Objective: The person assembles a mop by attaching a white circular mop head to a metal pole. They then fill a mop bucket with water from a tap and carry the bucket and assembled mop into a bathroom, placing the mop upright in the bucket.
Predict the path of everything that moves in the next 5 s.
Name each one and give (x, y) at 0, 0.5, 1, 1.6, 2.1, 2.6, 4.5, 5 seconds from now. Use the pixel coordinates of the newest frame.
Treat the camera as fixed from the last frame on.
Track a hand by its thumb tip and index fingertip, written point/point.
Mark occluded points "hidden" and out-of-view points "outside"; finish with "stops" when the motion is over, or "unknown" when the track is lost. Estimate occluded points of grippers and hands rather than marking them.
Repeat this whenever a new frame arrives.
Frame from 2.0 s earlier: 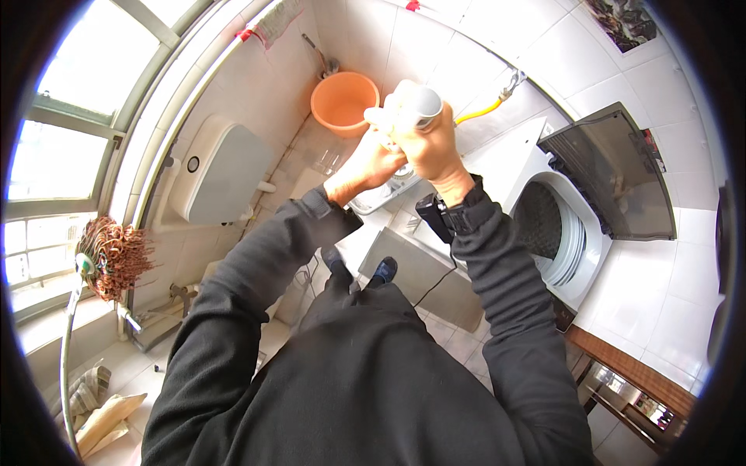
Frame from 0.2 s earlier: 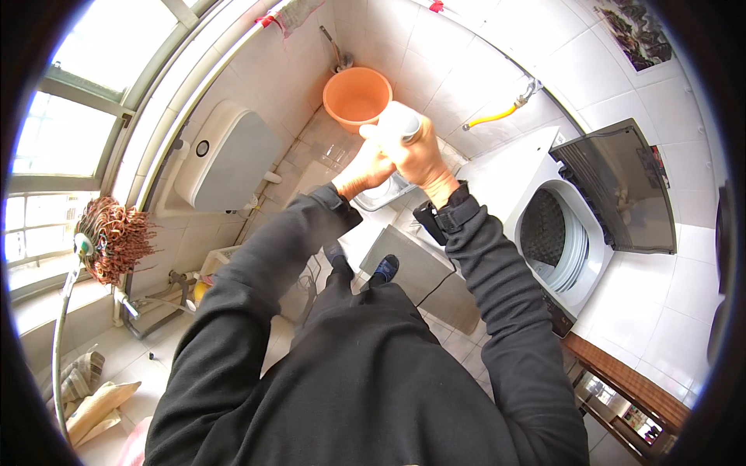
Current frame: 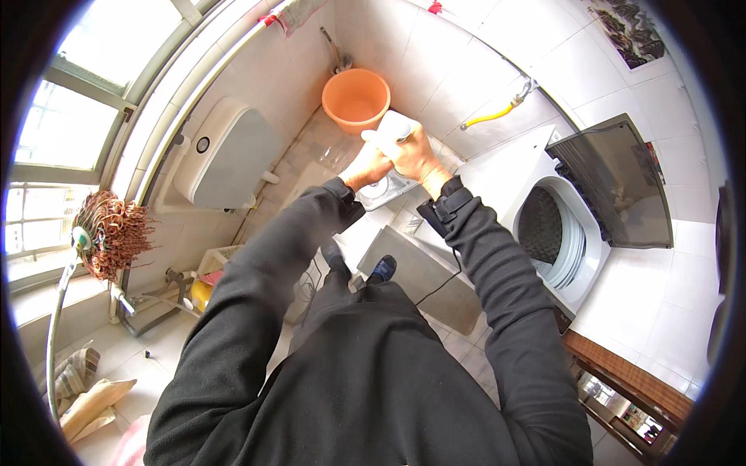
spin mop with metal pole and white round head: (393, 129) (473, 77) (405, 109) (413, 120) (483, 71) (401, 135) (404, 130) (470, 87)
left hand: (406, 155)/(408, 142) (465, 127)/(458, 111) (422, 141)/(423, 130) (415, 153)/(418, 143) (462, 144)/(456, 125) (408, 162)/(409, 149) (413, 153)/(415, 145) (461, 134)/(460, 117)
right hand: (368, 135)/(373, 134) (438, 74)/(440, 77) (382, 118)/(391, 120) (387, 126)/(398, 130) (443, 88)/(446, 95) (379, 139)/(384, 141) (381, 134)/(396, 137) (445, 86)/(441, 97)

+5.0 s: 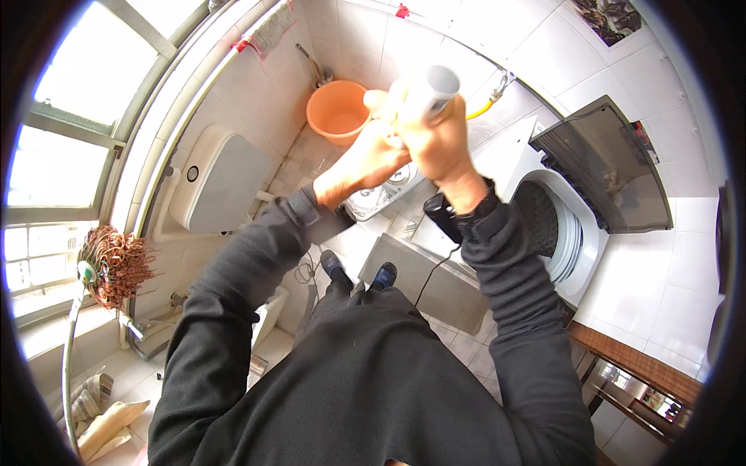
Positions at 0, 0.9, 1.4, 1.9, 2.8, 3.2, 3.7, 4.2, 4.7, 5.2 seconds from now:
spin mop with metal pole and white round head: (425, 96) (426, 79) (369, 147) (398, 87) (394, 100) (358, 151) (404, 95) (363, 128) (392, 109) (371, 106)
left hand: (426, 143)/(424, 126) (427, 137)/(424, 120) (387, 171)/(387, 158) (406, 134)/(405, 119) (403, 143)/(400, 125) (377, 174)/(376, 158) (407, 144)/(405, 128) (385, 153)/(384, 140) (400, 149)/(399, 128) (392, 145)/(389, 132)
right hand: (393, 101)/(390, 114) (370, 90)/(380, 103) (346, 153)/(360, 150) (365, 96)/(373, 114) (347, 117)/(362, 123) (338, 165)/(351, 163) (366, 107)/(364, 113) (339, 144)/(350, 141) (355, 121)/(365, 124) (348, 126)/(357, 132)

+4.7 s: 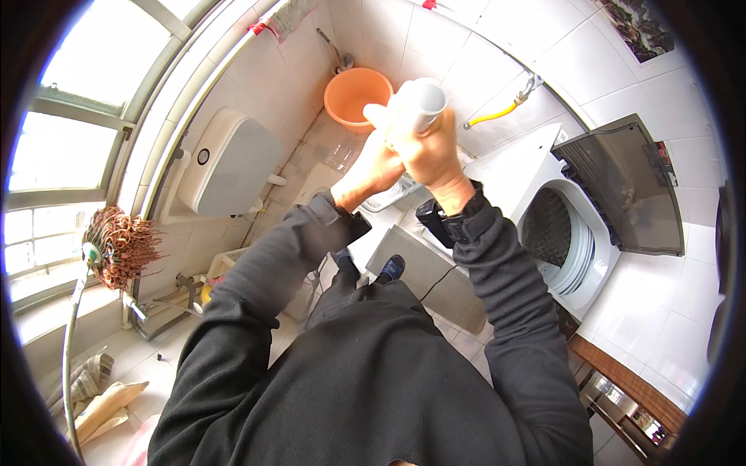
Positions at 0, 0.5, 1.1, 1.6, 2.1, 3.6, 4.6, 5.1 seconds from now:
spin mop with metal pole and white round head: (416, 107) (394, 102) (392, 138) (451, 42) (369, 150) (411, 82) (391, 107) (423, 97)
left hand: (421, 149)/(421, 126) (413, 144)/(411, 130) (403, 164)/(403, 149) (447, 127)/(441, 115) (387, 172)/(385, 154) (427, 138)/(426, 125) (412, 140)/(411, 129) (423, 140)/(422, 120)
right hand: (376, 118)/(387, 122) (369, 123)/(377, 130) (368, 144)/(379, 145) (400, 57)/(397, 82) (346, 159)/(358, 154) (372, 103)/(387, 117) (361, 123)/(366, 125) (381, 108)/(377, 107)

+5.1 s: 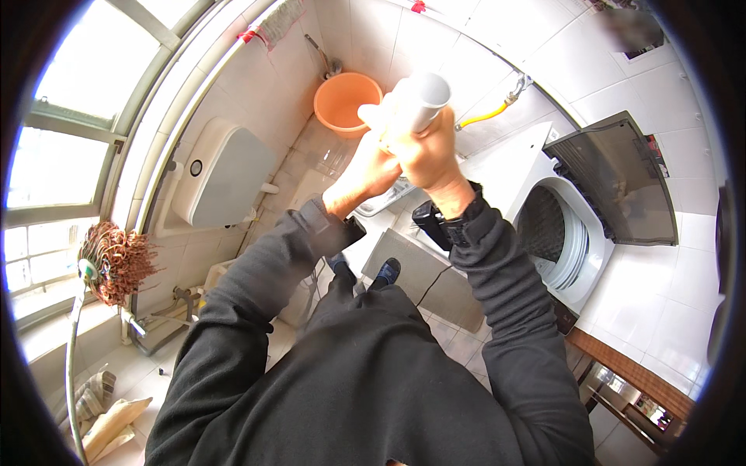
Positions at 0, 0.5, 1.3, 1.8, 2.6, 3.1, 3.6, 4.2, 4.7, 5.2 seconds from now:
spin mop with metal pole and white round head: (418, 104) (377, 120) (389, 132) (408, 129) (435, 120) (428, 103) (397, 115) (407, 120) (410, 113) (404, 118)
left hand: (419, 147)/(416, 126) (396, 144)/(394, 134) (400, 163)/(398, 144) (382, 188)/(365, 159) (432, 165)/(422, 155) (443, 153)/(424, 132) (429, 142)/(421, 133) (415, 159)/(404, 153) stops
right hand: (378, 116)/(374, 115) (352, 132)/(357, 129) (365, 138)/(370, 137) (379, 140)/(381, 140) unknown

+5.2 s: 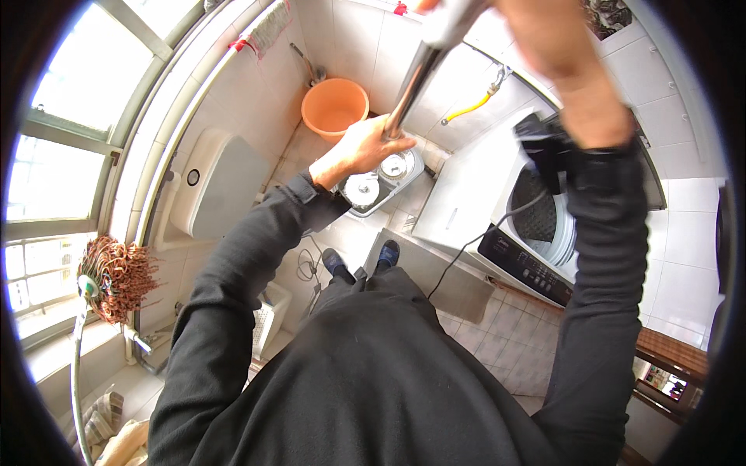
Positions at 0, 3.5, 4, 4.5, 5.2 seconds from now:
spin mop with metal pole and white round head: (404, 105) (513, 67) (500, 76) (492, 81) (500, 72)
left hand: (411, 144)/(397, 140) (526, 96)/(494, 88) (495, 100)/(469, 96) (484, 106)/(460, 103) (494, 78)/(477, 54)

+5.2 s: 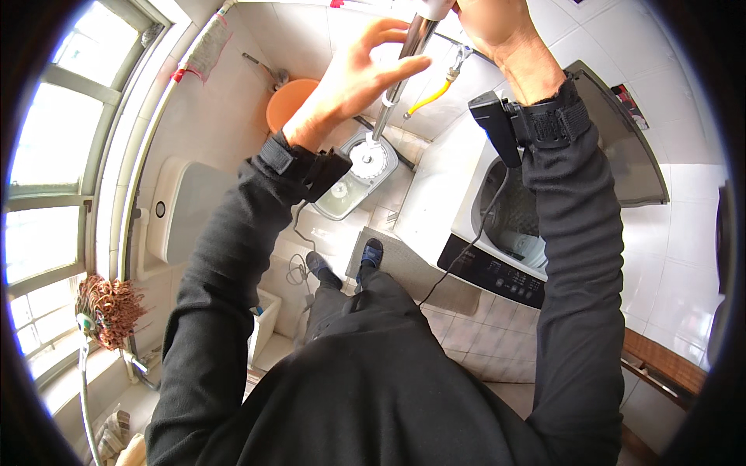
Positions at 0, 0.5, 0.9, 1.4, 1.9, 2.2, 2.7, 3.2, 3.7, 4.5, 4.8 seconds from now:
spin mop with metal pole and white round head: (402, 68) (386, 57) (391, 70) (413, 13) (376, 67) (404, 35) (383, 79) (420, 16) (375, 71) (384, 67) (415, 12)
left hand: (421, 69)/(402, 41) (416, 66)/(405, 74) (395, 111)/(393, 103) (449, 31)/(449, 21) (392, 98)/(393, 91) (434, 60)/(434, 58) (396, 113)/(400, 103) (459, 48)/(446, 44) (395, 105)/(397, 91) (397, 104)/(398, 91) (440, 47)/(436, 47)
right hand: outside (376, 9)/(372, 23) (362, 82)/(364, 86) outside (349, 74)/(359, 82) (387, 0)/(395, 16) (357, 90)/(360, 97) outside (343, 92)/(350, 93) (355, 90)/(355, 88) outside

